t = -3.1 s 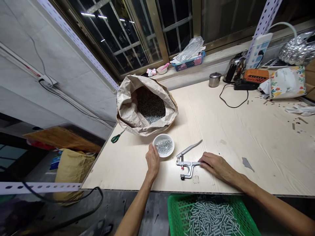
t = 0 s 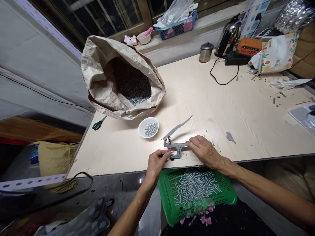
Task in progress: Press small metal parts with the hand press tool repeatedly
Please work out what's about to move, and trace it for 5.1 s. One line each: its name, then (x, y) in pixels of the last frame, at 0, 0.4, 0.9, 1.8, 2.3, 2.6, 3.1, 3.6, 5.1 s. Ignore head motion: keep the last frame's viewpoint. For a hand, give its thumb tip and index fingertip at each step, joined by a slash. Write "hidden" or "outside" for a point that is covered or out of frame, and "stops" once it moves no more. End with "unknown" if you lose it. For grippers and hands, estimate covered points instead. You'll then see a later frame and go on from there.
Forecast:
silver hand press pliers: (178, 146) (178, 146) (179, 147) (180, 151) (180, 151) (179, 151) (180, 152) (180, 152) (183, 152)
small metal part: (170, 151) (171, 152) (171, 154) hidden hidden (172, 159) stops
left hand: (172, 151)/(170, 153) (173, 151)/(171, 154) (176, 154)/(171, 157) (180, 167)/(183, 163) (180, 168)/(183, 166) (172, 157)/(171, 161) (174, 159)/(171, 164) (172, 160)/(168, 165) (175, 160)/(173, 163)
right hand: (191, 145)/(185, 146) (191, 143)/(186, 144) (189, 143)/(190, 146) (184, 131)/(183, 134) (180, 127)/(180, 132) (182, 127)/(180, 132) (184, 127)/(183, 133) (185, 128)/(184, 133) (192, 155)/(180, 135)

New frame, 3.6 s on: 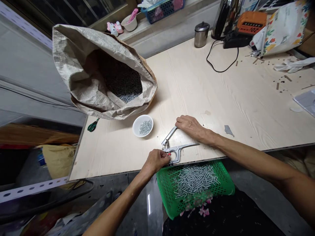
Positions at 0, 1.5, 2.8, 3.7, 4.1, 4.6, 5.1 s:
silver hand press pliers: (177, 149) (179, 150) (177, 140) (170, 145) (173, 139) stops
left hand: (169, 158)/(164, 164) (172, 158)/(170, 161) (184, 141)/(183, 141) (162, 150)/(162, 154) (156, 156)/(157, 160) (138, 128)/(142, 131) (139, 127)/(140, 128)
right hand: (180, 124)/(180, 129) (188, 152)/(175, 132) (185, 140)/(187, 140) (178, 142)/(180, 144) (180, 138)/(181, 140) (180, 138)/(180, 141) (179, 138)/(178, 139)

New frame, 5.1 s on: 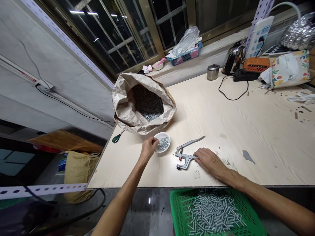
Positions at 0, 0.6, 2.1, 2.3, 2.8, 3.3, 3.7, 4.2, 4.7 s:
silver hand press pliers: (188, 158) (187, 154) (188, 164) (188, 167) (189, 170) (188, 170) (189, 169) (189, 169) (191, 159)
small metal part: (158, 141) (175, 158) (181, 170) (182, 173) (182, 176) (181, 176) (181, 176) hidden hidden
left hand: (159, 141)/(160, 143) (177, 158)/(175, 159) (185, 172)/(180, 175) (187, 176)/(180, 177) (187, 178)/(180, 179) (187, 178)/(180, 179) (186, 178)/(180, 179) (187, 173)/(184, 168) (195, 163)/(194, 159)
right hand: (196, 157)/(195, 158) (195, 153)/(196, 156) (194, 161)/(196, 163) (194, 164)/(196, 165) (195, 167)/(196, 171) (194, 169)/(195, 168) (199, 171)/(191, 149) (202, 171)/(193, 157) (202, 161)/(202, 160)

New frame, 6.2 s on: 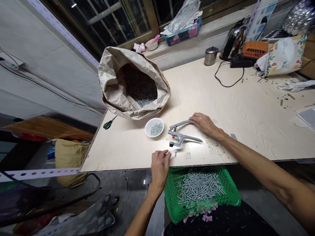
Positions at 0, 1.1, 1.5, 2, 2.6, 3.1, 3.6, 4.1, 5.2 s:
silver hand press pliers: (181, 137) (180, 140) (180, 140) (179, 140) (179, 141) (179, 143) stops
small metal part: hidden hidden hidden (171, 142) (172, 145) (172, 149) (172, 150) (171, 150) hidden
left hand: (168, 154)/(168, 151) (160, 125)/(160, 128) (159, 124)/(160, 125) (172, 140)/(171, 143) (172, 145)/(171, 146) (174, 148)/(172, 152) (174, 149)/(171, 152) (173, 149)/(170, 152) (167, 139)/(166, 143)
right hand: (190, 120)/(188, 122) (190, 122)/(190, 126) (190, 121)/(189, 124) (189, 139)/(189, 143) (190, 140)/(190, 144) (188, 143)/(188, 144) (190, 149)/(182, 127) (188, 144)/(185, 132) (189, 147)/(184, 138)

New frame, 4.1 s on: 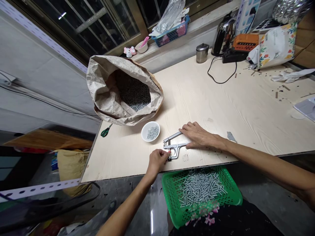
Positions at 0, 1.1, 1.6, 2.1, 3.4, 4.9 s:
small metal part: hidden hidden hidden hidden (168, 152) (170, 158)
left hand: (170, 153)/(168, 156) (163, 144)/(163, 148) (163, 157)/(163, 159) (150, 130)/(151, 131) (169, 151)/(168, 152) (175, 158)/(169, 162)
right hand: (185, 146)/(182, 135) (186, 150)/(181, 141) (183, 141)/(184, 144) (184, 140)/(184, 142) (184, 143)/(184, 147) (189, 151)/(179, 133)

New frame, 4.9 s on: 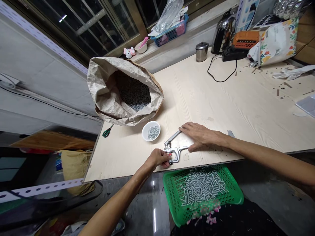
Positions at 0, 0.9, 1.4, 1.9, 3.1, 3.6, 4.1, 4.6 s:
silver hand press pliers: (177, 150) (176, 142) (172, 149) stops
left hand: (175, 157)/(169, 161) (184, 141)/(183, 143) (187, 154)/(190, 150) unknown
right hand: (189, 151)/(179, 132) (185, 140)/(188, 140) (187, 126)/(187, 129) (188, 126)/(186, 129) (188, 126)/(186, 130) (181, 150)/(181, 149) (184, 147)/(183, 152) (184, 147)/(183, 152)

